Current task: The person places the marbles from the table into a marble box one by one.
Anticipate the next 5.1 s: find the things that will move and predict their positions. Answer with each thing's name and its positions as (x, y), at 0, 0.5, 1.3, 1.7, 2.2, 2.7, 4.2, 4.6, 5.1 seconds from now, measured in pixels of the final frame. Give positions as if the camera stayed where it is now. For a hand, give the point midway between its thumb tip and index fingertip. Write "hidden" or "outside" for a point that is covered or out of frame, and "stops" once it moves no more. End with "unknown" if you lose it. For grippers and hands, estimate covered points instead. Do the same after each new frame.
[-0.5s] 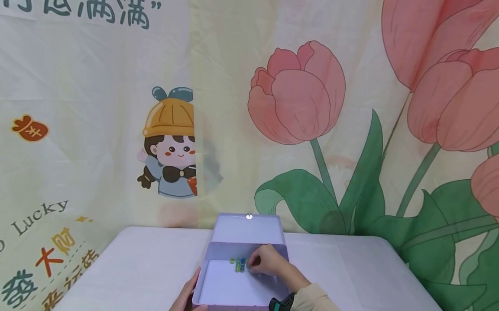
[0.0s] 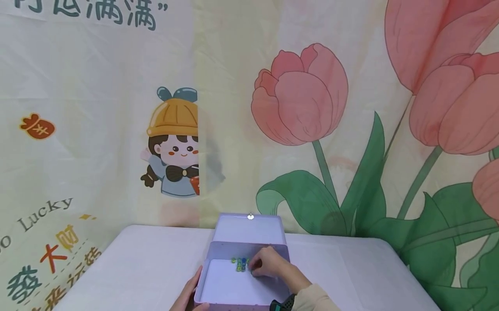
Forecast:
dark blue glass marble: hidden (302, 299) (301, 298) (302, 299) (302, 298) (302, 298) (282, 259) (257, 256) (254, 260)
right hand: (239, 269) (263, 251) (287, 292) (288, 294) (287, 294) (286, 294) (267, 256) (245, 252) (243, 258)

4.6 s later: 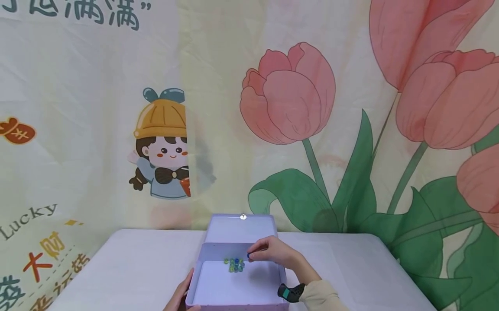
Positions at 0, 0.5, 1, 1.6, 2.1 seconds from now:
dark blue glass marble: (249, 256) (246, 260) (249, 267) (247, 269) (244, 268)
right hand: (237, 253) (235, 259) (237, 265) (236, 265) (239, 245)

